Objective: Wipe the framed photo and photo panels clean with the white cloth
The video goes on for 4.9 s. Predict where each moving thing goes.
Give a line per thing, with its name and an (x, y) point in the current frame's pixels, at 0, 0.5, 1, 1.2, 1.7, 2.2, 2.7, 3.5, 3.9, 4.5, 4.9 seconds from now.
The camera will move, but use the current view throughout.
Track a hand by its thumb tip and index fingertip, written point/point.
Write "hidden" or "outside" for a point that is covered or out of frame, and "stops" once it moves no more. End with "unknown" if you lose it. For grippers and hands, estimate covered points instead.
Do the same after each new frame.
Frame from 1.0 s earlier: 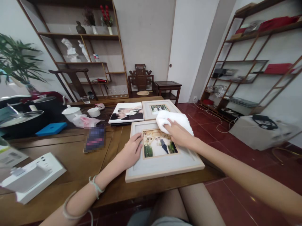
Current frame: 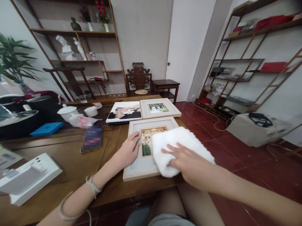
white fluffy cloth: (178, 150) (176, 149) (191, 146) (186, 151) (157, 154) (151, 124) (160, 155) (147, 123) (175, 120) (177, 139) (173, 119)
left hand: (140, 142)/(142, 136) (140, 142)/(143, 136) (141, 142)/(143, 136) (140, 141)/(143, 136) (137, 136)/(141, 133) (136, 136)/(134, 124) (139, 138)/(141, 133) (142, 142)/(146, 138) (142, 142)/(143, 136) (144, 144)/(145, 139) (144, 144)/(143, 135)
right hand: (187, 169)/(169, 168) (181, 169)/(164, 167) (202, 166)/(183, 166) (186, 172)/(169, 164) (152, 175)/(142, 168) (146, 133)/(139, 132) (165, 168)/(154, 176) (150, 132)/(141, 133) (181, 127)/(169, 130) (186, 154)/(166, 152) (175, 126)/(163, 123)

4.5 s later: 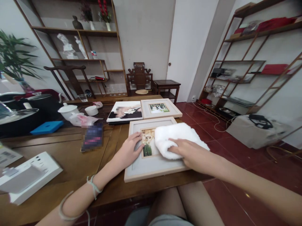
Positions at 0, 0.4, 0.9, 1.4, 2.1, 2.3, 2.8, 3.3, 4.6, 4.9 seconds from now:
white fluffy cloth: (178, 140) (175, 119) (186, 155) (173, 123) (174, 131) (170, 120) (175, 160) (172, 119) (164, 139) (172, 164)
right hand: (188, 155)/(167, 153) (176, 127)/(164, 124) (195, 178)/(174, 171) (168, 134)/(162, 131) (166, 145)/(163, 138) (163, 132)/(159, 127) (176, 187)/(167, 181) (165, 127)/(161, 123) (164, 152)/(154, 151) (175, 186)/(163, 190)

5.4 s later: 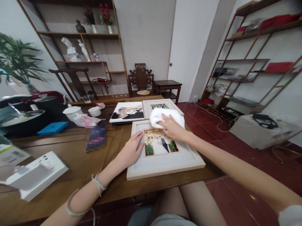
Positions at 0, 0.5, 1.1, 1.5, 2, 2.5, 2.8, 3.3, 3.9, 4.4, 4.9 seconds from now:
white fluffy cloth: (167, 119) (164, 146) (168, 150) (189, 124) (151, 122) (183, 125) (183, 152) (174, 122) (183, 146) (176, 127) (180, 140)
left hand: (144, 142)/(144, 133) (144, 138)/(145, 130) (145, 140)/(146, 133) (146, 143)/(146, 136) stops
right hand: (167, 129)/(156, 124) (172, 160)/(154, 159) (173, 169)/(158, 171) (186, 124)/(185, 116) (148, 130)/(142, 131) (188, 133)/(177, 136) (192, 167)/(173, 168) (174, 131)/(163, 129) (191, 163)/(169, 158) (177, 138)/(166, 137) (177, 157)/(166, 152)

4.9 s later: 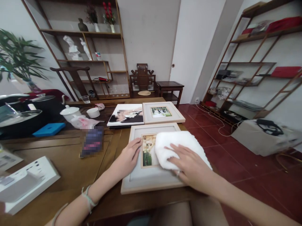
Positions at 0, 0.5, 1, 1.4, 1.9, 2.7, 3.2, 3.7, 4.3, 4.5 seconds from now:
white fluffy cloth: (180, 150) (180, 140) (177, 141) (172, 136) (173, 152) (170, 166) (163, 129) (168, 165) (164, 144) (169, 168)
right hand: (176, 169)/(165, 162) (177, 156)/(167, 153) (172, 155)/(163, 150) (167, 150)/(160, 149) (170, 172)/(158, 167) (165, 196)/(154, 186) (161, 142)/(152, 140) (162, 195)/(152, 184) (160, 159)/(151, 157) (169, 189)/(157, 191)

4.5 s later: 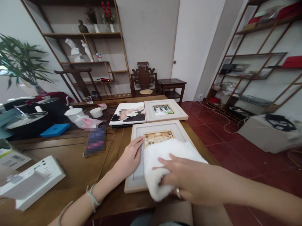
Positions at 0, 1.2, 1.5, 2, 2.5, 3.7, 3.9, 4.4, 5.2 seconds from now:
white fluffy cloth: (172, 166) (177, 157) (161, 162) (200, 156) (185, 128) (168, 125) (154, 126) (159, 128) (167, 160)
left hand: (141, 147)/(146, 140) (141, 146)/(147, 139) (140, 142)/(144, 138) (145, 147)/(146, 141) (144, 147)/(146, 143) (145, 148)/(147, 143) (145, 147)/(148, 144) (144, 145)/(145, 132) (145, 148)/(148, 141)
right hand: (172, 187)/(160, 189) (177, 176)/(167, 179) (154, 186)/(145, 184) (209, 178)/(195, 182) (185, 138)/(173, 137) (160, 136)/(154, 134) (147, 136)/(141, 135) (156, 141)/(149, 140) (179, 177)/(175, 186)

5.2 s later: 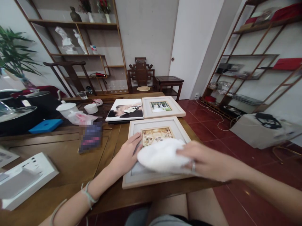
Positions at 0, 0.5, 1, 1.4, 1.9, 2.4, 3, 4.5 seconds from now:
white fluffy cloth: (165, 156) (183, 105) (181, 134) (182, 145) (177, 148) (166, 128) (161, 159) (171, 158)
left hand: (143, 144)/(146, 137) (143, 145)/(146, 137) (143, 144)/(144, 136) (142, 144)/(145, 137) (142, 144)/(144, 136) (142, 143)/(145, 137) (139, 139)/(141, 134) (146, 146)/(146, 139)
right hand: (177, 172)/(173, 181) (187, 117)/(177, 117) (185, 148)/(172, 148) (182, 162)/(167, 156) (174, 164)/(162, 164) (161, 141)/(150, 135) (163, 201)/(156, 186) (178, 136)/(184, 140)

